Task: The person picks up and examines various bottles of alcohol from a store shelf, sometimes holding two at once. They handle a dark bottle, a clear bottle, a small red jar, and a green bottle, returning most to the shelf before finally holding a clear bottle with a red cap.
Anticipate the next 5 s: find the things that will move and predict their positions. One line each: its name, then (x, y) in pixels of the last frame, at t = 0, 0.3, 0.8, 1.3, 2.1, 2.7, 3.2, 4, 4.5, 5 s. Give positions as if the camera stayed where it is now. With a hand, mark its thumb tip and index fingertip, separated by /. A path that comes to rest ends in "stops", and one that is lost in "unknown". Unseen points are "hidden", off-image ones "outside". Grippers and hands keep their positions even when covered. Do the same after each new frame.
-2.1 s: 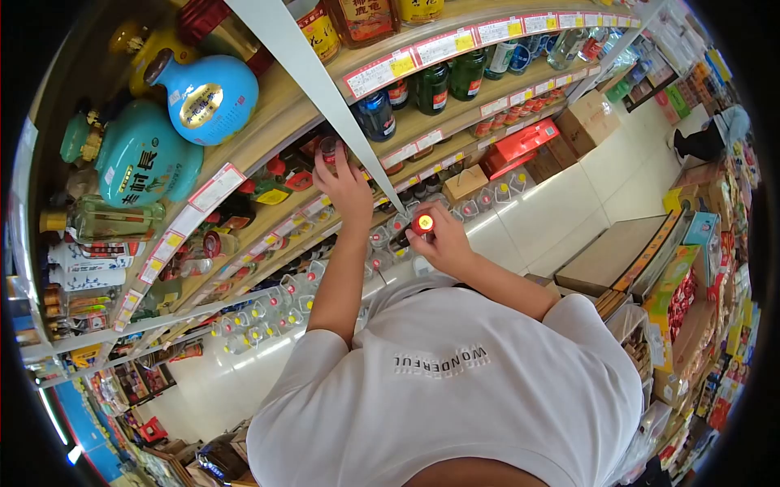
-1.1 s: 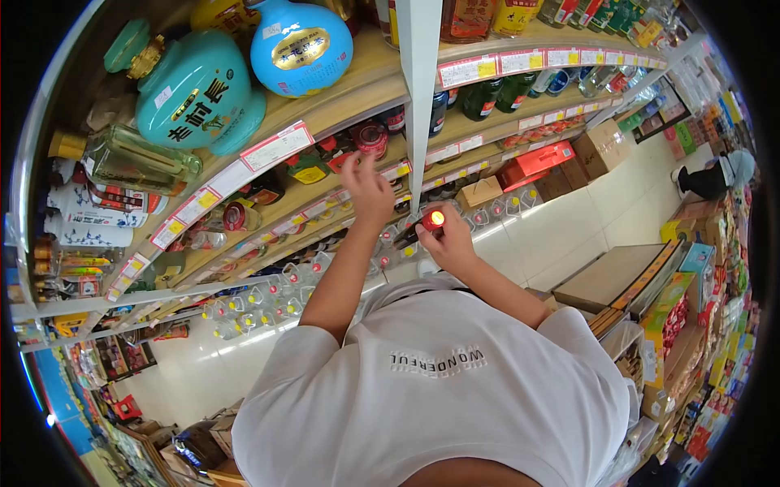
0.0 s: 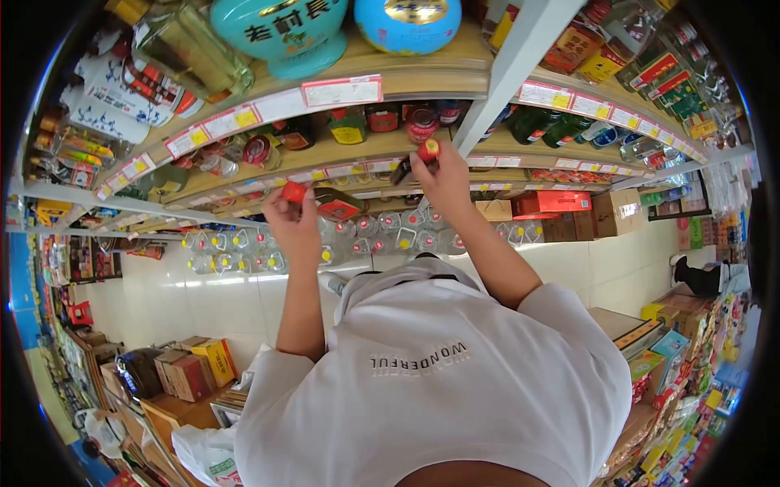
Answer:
amber bottle with shiny red-gold label: (411, 164) (385, 133) (377, 128) (376, 127) (383, 127) stops
flat green bottle with red label: (330, 205) (273, 238) (250, 250) (223, 246) (182, 183) (187, 174) stops
small clear bottle with gold cap: (217, 162) (217, 162) (217, 162) (217, 162) (217, 162) (217, 162) (217, 162) (218, 163) (218, 164) (182, 244)
left hand: (309, 192)/(285, 187) (252, 237)/(234, 236) (222, 247)/(208, 251) (192, 242)/(181, 249) (164, 183)/(154, 180) (168, 171)/(162, 168) (170, 176)/(158, 166) (216, 174)/(202, 161) (216, 174)/(203, 164) (168, 247)/(174, 236)
right hand: (414, 160)/(429, 150) (380, 123)/(395, 113) (369, 118)/(384, 103) (362, 117)/(386, 88) (308, 185)/(324, 182) (288, 220)/(297, 220) (288, 231)/(297, 231) (297, 249)/(306, 249) (293, 235)/(302, 233) (265, 129)/(283, 112)

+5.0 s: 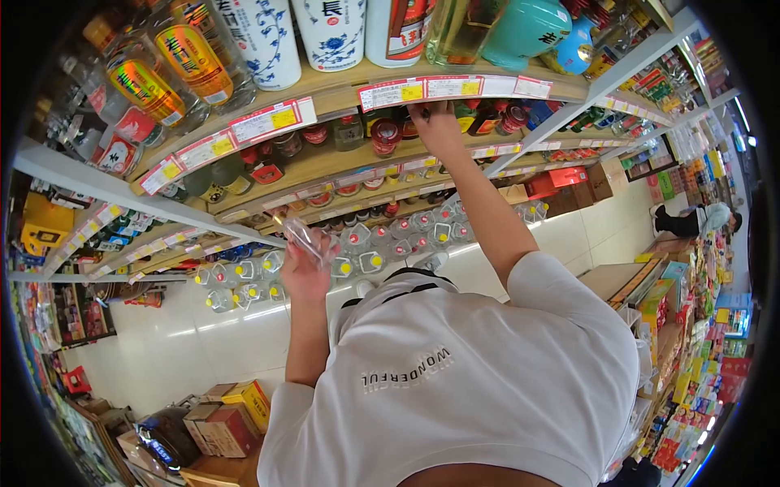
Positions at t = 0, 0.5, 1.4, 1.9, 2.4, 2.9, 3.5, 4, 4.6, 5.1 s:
small clear bottle with gold cap: (306, 241) (290, 288) (437, 173) (427, 128) (426, 125) (415, 128) stops
dark bottle with red cap and orange label: (416, 122) (415, 120) (497, 204) (517, 204) (530, 206) (534, 208) (538, 208) (539, 211) (539, 214) (547, 215)
left hand: (290, 245)/(297, 230) (268, 293)/(279, 277) (451, 172)/(441, 161) (455, 131)/(428, 122) (447, 125)/(420, 112) (436, 128)/(412, 117) (444, 125)/(416, 116) (438, 128)/(418, 118) (463, 131)/(444, 119) (487, 127)/(474, 112)
right hand: (411, 109)/(430, 96) (408, 108)/(424, 100) (516, 182)/(521, 186) (534, 187)/(537, 187) (549, 189)/(552, 190) (553, 192)/(556, 194) (557, 191)/(559, 193) (559, 194)/(562, 198) (558, 197)/(561, 200) (565, 192)/(569, 199)

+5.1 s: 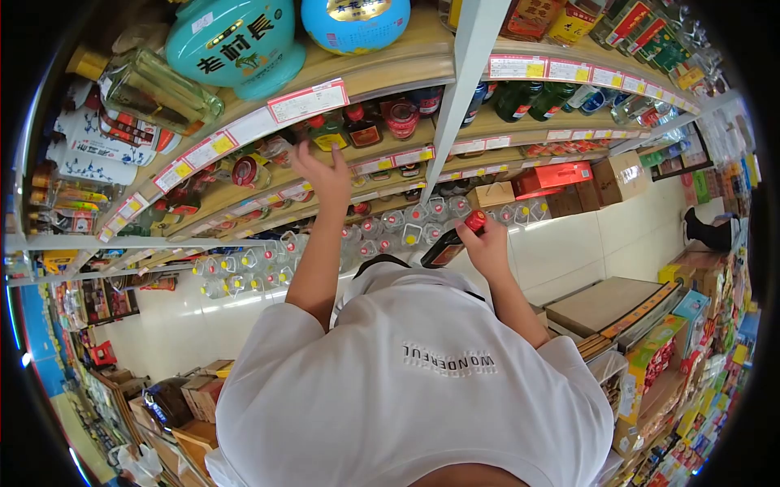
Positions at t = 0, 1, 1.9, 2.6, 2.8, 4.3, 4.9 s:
amber bottle with shiny red-gold label: (363, 128) (366, 128) (328, 212) (272, 248) (251, 255) (253, 272) (271, 285)
dark bottle with red cap and orange label: (447, 247) (445, 232) (378, 180) (324, 205) (296, 216) (315, 282) (337, 244)
left hand: (337, 145)/(307, 136) (369, 129)/(350, 116) (281, 185)/(283, 188) (224, 225)/(228, 224) (201, 238)/(205, 236) (220, 235)/(224, 236) (238, 247)/(241, 248)
right hand: (458, 222)/(469, 230) (459, 212)/(469, 218) (372, 152)/(383, 149) (307, 171)/(324, 174) (274, 184)/(291, 188) (304, 253)/(315, 267) (329, 214)/(343, 226)

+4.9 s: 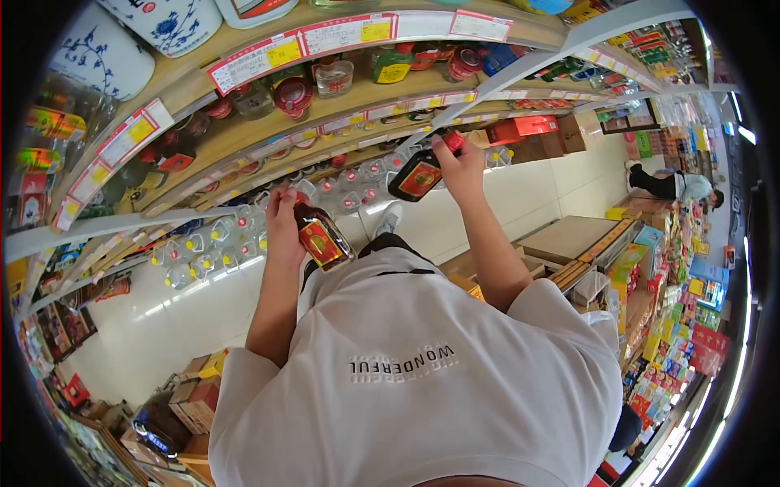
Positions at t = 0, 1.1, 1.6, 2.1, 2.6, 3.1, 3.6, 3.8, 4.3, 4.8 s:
amber bottle with shiny red-gold label: (321, 237) (244, 280) (240, 289) (236, 312) (231, 309) (229, 298) (232, 297) (233, 303) (234, 297) (230, 214)
dark bottle with red cap and orange label: (419, 175) (365, 152) (276, 151) (248, 123) (218, 133) (220, 127) stops
clear bottle with red cap and white label: (252, 100) (252, 100) (252, 100) hidden hidden hidden (251, 99) (246, 105) (251, 120) (307, 177)
left hand: (291, 190)/(293, 192) (201, 255)/(207, 256) (192, 274)/(199, 272) (187, 305)/(195, 302) (183, 303)/(190, 302) (181, 288)/(189, 288) (182, 285)/(190, 281) (184, 292)/(190, 293) (187, 283)/(194, 286) (198, 192)/(193, 190)
right hand: (435, 139)/(443, 153) (369, 116)/(387, 127) (254, 132)/(272, 120) (227, 119)/(250, 108) (192, 133)/(215, 114) (191, 132)/(216, 97) (231, 92)/(260, 77) (226, 95)/(249, 79) (235, 112)/(260, 103) (304, 165)/(329, 165)

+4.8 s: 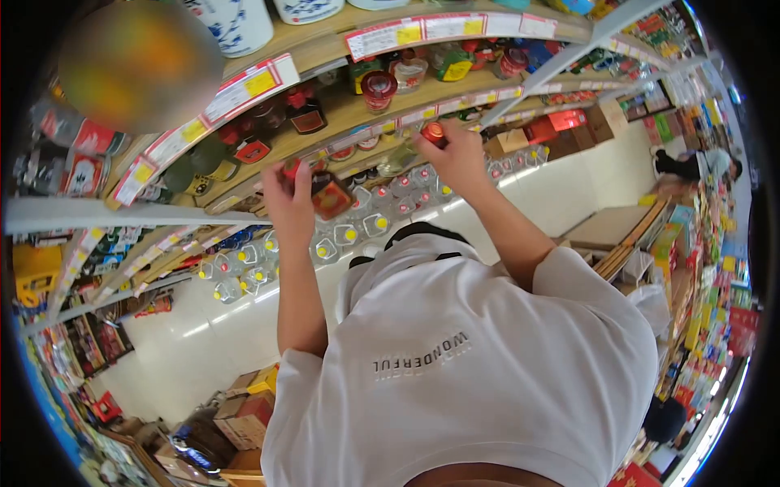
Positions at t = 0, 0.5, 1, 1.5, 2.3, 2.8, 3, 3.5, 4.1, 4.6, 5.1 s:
amber bottle with shiny red-gold label: (325, 192) (356, 105) (346, 96) (345, 98) (350, 102) (346, 95) stops
clear bottle with red cap and white label: (408, 153) (479, 173) (485, 151) (482, 148) (478, 166) (475, 160) (461, 177) (507, 162) (542, 155) (562, 154) (558, 154)
left hand: (303, 161)/(295, 161) (360, 81)/(338, 76) (345, 70)/(334, 64) (341, 73)/(330, 68) (353, 79)/(334, 68) (402, 138)/(392, 119) (443, 163)/(458, 165) (496, 144)/(510, 153) (536, 143)/(542, 146) (556, 140)/(564, 147) (549, 145)/(557, 147)
right hand: (416, 136)/(434, 139) (491, 161)/(504, 173) (499, 140)/(510, 151) (495, 137)/(506, 147) (493, 155)/(503, 165) (485, 144)/(498, 153) (470, 149)/(485, 157) (507, 122)/(509, 134) (553, 126)/(532, 127) (571, 131)/(557, 133) (565, 132)/(554, 137)

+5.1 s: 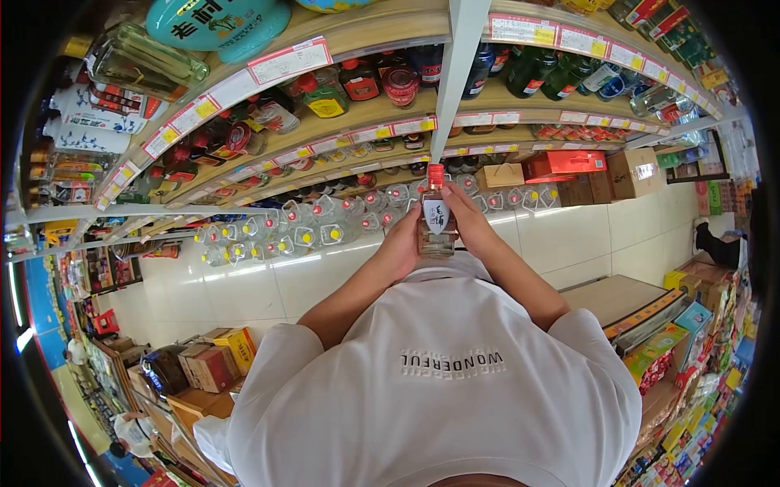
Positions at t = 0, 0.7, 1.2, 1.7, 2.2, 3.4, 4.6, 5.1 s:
clear bottle with red cap and white label: (436, 217) (426, 183) (410, 164) (355, 119) (356, 99) (357, 98) stops
left hand: (415, 204)/(441, 207) (443, 206)/(424, 173) (424, 188)/(396, 155) (387, 129)/(345, 115) (381, 104)/(338, 98) (380, 105)/(338, 95) (428, 113)/(386, 95) (424, 91)/(377, 93)
right hand: (445, 188)/(433, 192) (438, 171)/(429, 166) (418, 159)/(412, 140) (458, 160)/(449, 153) (489, 201)/(477, 204) (504, 221)/(493, 225) (498, 222)/(488, 226) (498, 227)/(488, 230)

